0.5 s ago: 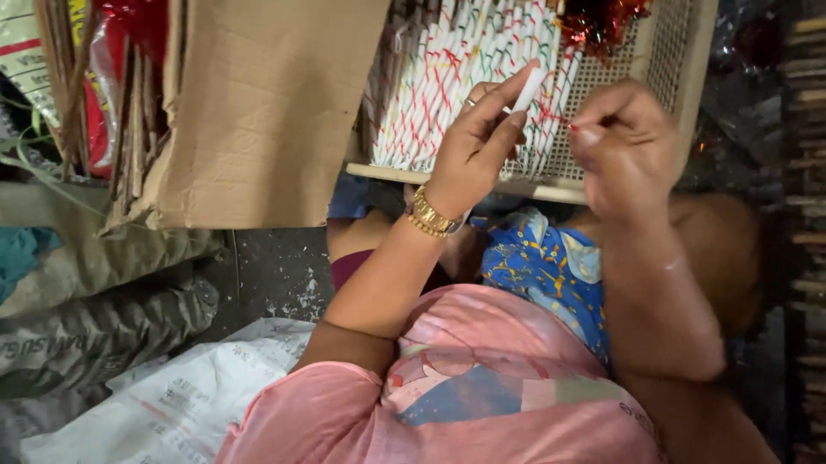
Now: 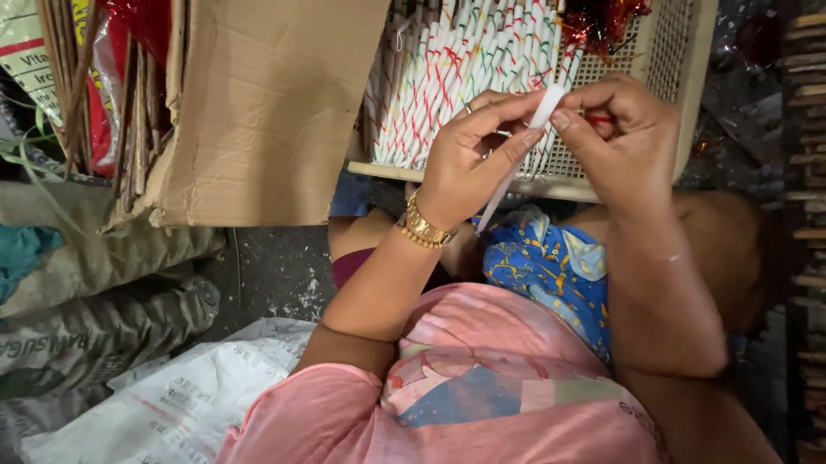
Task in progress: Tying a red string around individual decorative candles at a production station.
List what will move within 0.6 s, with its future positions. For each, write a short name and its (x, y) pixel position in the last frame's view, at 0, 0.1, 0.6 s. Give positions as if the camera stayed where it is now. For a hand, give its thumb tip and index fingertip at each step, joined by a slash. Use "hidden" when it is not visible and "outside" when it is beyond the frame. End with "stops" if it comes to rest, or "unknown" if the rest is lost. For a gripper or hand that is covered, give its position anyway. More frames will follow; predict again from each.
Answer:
white candle: (518, 160) (518, 160) (518, 180)
red string: (595, 120) (597, 120) (544, 131)
left hand: (536, 135)/(543, 92) (537, 137)/(542, 95) (522, 137)/(540, 109)
right hand: (556, 107)/(566, 102) (553, 109)/(565, 106) (543, 124)/(559, 121)

